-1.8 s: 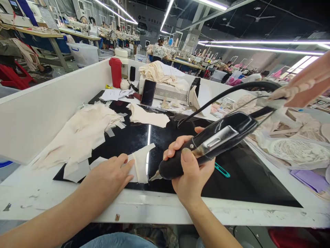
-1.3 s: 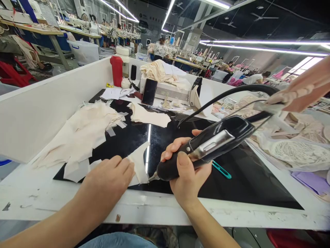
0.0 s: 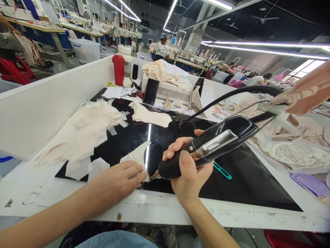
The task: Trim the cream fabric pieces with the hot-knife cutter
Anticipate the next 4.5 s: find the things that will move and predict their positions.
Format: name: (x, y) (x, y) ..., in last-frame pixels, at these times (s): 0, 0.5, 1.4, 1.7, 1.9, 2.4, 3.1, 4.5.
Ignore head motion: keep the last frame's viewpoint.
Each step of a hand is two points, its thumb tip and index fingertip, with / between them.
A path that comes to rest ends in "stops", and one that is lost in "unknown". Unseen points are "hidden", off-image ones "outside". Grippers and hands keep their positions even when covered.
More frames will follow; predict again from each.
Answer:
black hot-knife cutter: (209, 146) (208, 145) (198, 136) (193, 133) (192, 132) (198, 141) (197, 136) (197, 138)
cream fabric piece: (131, 161) (131, 161) (130, 161) (129, 160) (129, 160) (126, 171) (130, 180) (120, 192)
left hand: (137, 179)/(147, 178) (137, 179)/(147, 176) (137, 179)/(146, 175) (136, 180)/(145, 175) (137, 181)/(145, 175) (141, 188)/(147, 183) (133, 179)/(142, 177) (140, 168)/(145, 170)
right hand: (180, 148)/(196, 134) (181, 147)/(196, 133) (176, 135)/(192, 124) (171, 132)/(187, 123) (170, 132)/(186, 122) (174, 143)/(189, 130) (172, 136)/(189, 125) (166, 141)/(183, 136)

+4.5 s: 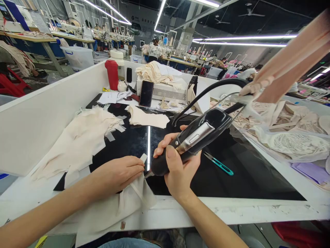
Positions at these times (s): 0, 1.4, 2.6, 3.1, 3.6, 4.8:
black hot-knife cutter: (193, 140) (182, 135) (178, 128) (204, 131) (227, 120) (263, 130)
cream fabric piece: (121, 200) (118, 202) (118, 203) (115, 204) (112, 200) (118, 196)
teal thread snips: (219, 164) (219, 164) (219, 164) (219, 164) (219, 164) (228, 161)
left hand: (140, 173)/(145, 174) (132, 181)/(142, 179) (131, 182)/(141, 179) (136, 171)/(141, 171) (131, 162)/(130, 167) (134, 170)/(133, 170)
right hand: (163, 144)/(180, 138) (161, 139)/(176, 132) (159, 131)/(174, 125) (181, 130)/(195, 126) (197, 138)/(196, 134) (222, 159)/(222, 162)

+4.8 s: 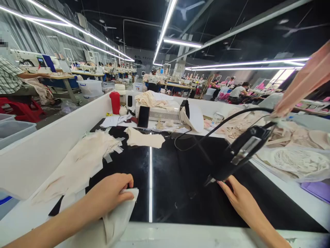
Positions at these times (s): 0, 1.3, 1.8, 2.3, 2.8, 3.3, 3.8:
cream fabric piece: (111, 222) (114, 243) (111, 245) (111, 245) (111, 246) outside outside
teal thread snips: (225, 182) (148, 210) (139, 213) (136, 214) (137, 215) (135, 217) (134, 220)
left hand: (129, 192)/(128, 192) (145, 216)/(145, 222) (142, 219)/(140, 226) (140, 217)/(133, 229) (139, 219)/(134, 231) (141, 223)/(126, 233) (140, 226)/(123, 235)
right hand: (219, 179)/(221, 183) (153, 210)/(145, 210) (146, 215)/(138, 215) (143, 214)/(138, 218) (142, 214)/(139, 218) (141, 217)/(138, 220) (141, 219)/(140, 225)

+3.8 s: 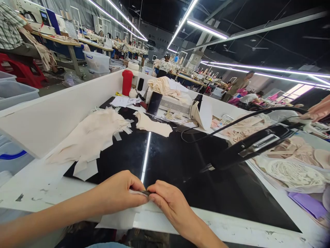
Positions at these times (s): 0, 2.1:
cream fabric piece: (120, 216) (133, 181)
teal thread snips: (146, 194) (224, 176)
left hand: (147, 200)/(131, 204) (138, 166)/(130, 175)
right hand: (149, 194)/(145, 199) (142, 206)/(148, 204)

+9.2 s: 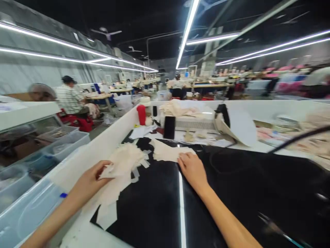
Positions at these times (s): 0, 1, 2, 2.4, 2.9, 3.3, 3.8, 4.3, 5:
cream fabric piece: (120, 165) (131, 202) (124, 221) (124, 225) (126, 219) (129, 209) (146, 200) (154, 206) (156, 219)
left hand: (111, 174)/(109, 167) (143, 181)/(142, 187) (132, 189)/(133, 199) (133, 196)/(135, 204) (134, 187)/(135, 196) (140, 179)/(141, 189) (146, 191)/(152, 196) (153, 205)/(159, 210) (166, 220)/(172, 224)
right hand: (177, 157)/(177, 157) (142, 184)/(146, 190) (132, 243)/(148, 237) (135, 244)/(146, 239) (138, 229)/(149, 228) (142, 224)/(153, 222) (149, 204)/(156, 206) (180, 226)/(178, 225) unknown

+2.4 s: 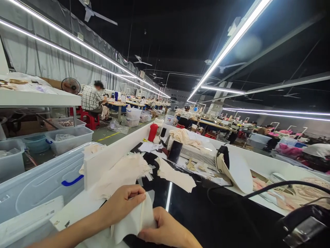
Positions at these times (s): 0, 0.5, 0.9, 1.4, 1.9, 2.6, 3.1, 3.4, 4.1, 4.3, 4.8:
black hot-knife cutter: (305, 229) (305, 229) (305, 229) (305, 229) (305, 229) (305, 229) (284, 220) (257, 207) (216, 191) stops
cream fabric piece: (133, 219) (134, 215) (136, 209) (149, 207) (155, 216) (155, 228) (153, 235) (150, 236) (144, 231) stops
left hand: (147, 196)/(144, 205) (148, 189)/(144, 199) (151, 185)/(148, 196) (152, 199)/(154, 206) (154, 215)/(159, 221) (164, 232)/(169, 238) (170, 233)/(175, 238) (170, 237)/(177, 241) (170, 242)/(179, 241) stops
right hand: (139, 239)/(147, 240) (142, 228)/(151, 232) (145, 225)/(154, 228) (152, 212)/(157, 216) (176, 242)/(174, 241) unknown

